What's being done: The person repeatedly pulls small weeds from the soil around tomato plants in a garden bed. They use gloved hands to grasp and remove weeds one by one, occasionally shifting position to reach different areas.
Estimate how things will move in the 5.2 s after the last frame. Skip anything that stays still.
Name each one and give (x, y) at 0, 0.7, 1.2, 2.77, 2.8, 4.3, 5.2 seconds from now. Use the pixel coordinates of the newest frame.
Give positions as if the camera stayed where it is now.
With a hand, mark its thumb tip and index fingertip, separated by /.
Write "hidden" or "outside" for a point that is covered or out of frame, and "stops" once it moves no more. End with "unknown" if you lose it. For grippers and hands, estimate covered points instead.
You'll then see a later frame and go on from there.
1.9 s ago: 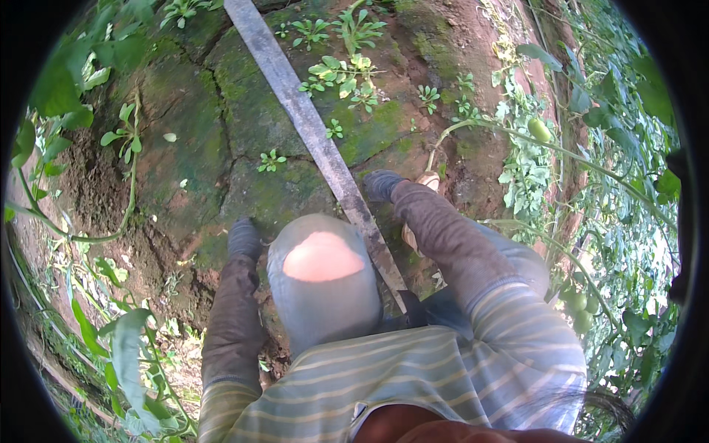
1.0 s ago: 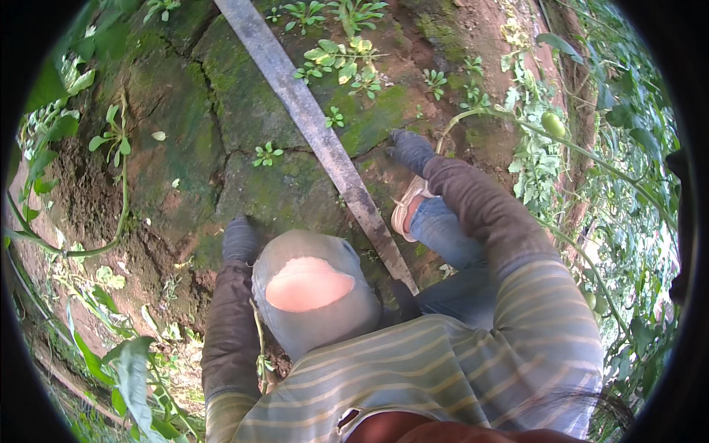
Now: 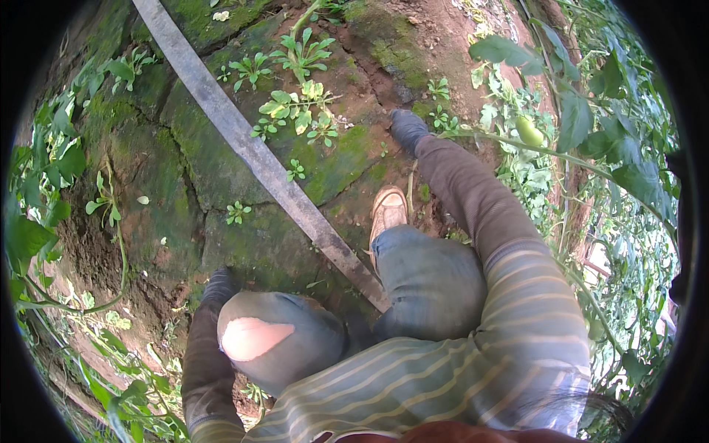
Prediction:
small green weed sprig: (439, 89) (434, 87) (455, 87) hidden hidden hidden hidden
left hand: (238, 278)/(233, 275) (240, 284)/(232, 277) (238, 282)/(233, 278) (236, 284)/(229, 278) (237, 284)/(230, 278) (239, 273)/(234, 273) (237, 252)/(227, 245)
right hand: (392, 122)/(394, 119) (433, 90)/(435, 85) (451, 91)/(454, 83) (445, 127)/(447, 126) (448, 123)/(449, 122) (344, 91)/(336, 89) (241, 210)/(243, 206)

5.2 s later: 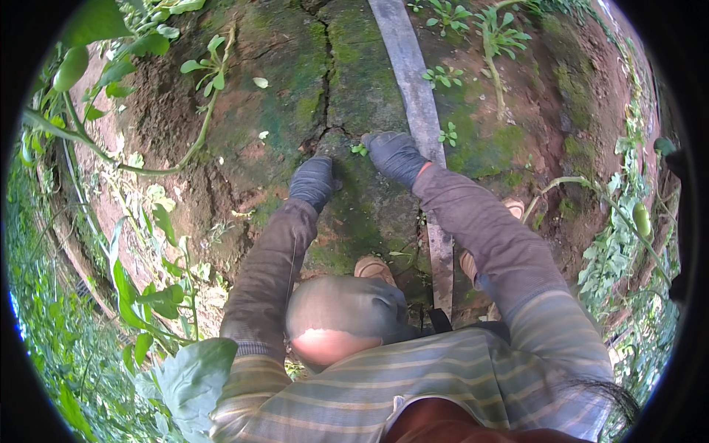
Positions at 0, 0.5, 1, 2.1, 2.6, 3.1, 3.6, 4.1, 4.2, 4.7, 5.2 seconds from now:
tiny green weed seedling: (448, 134) (448, 134) (460, 113) hidden hidden hidden hidden hidden hidden hidden hidden
small round-leaved weed: (443, 76) (443, 76) (443, 76) (459, 49) hidden hidden hidden hidden hidden hidden hidden
medium green rosette weed: (449, 17) (449, 17) (449, 17) (449, 17) (474, 22) (489, 22) (501, 29) hidden hidden hidden hidden
left hand: (338, 185)/(329, 173) (337, 182)/(327, 169) (337, 183)/(326, 171) (337, 183)/(326, 171) (337, 183)/(329, 172) (335, 185)/(330, 173) (336, 186)/(326, 172) (337, 183)/(332, 172) (338, 183)/(333, 173) (326, 179)/(324, 174) (351, 242)/(339, 233)
right hand: (368, 144)/(370, 141) (451, 139)/(453, 126) (453, 117)/(457, 109) (447, 54)/(448, 50) (463, 30)/(466, 28) (481, 37)/(488, 35) (490, 35)/(496, 38) (629, 92)/(637, 94) (613, 88)/(621, 85) (499, 68)/(496, 57) (491, 65)/(485, 58)

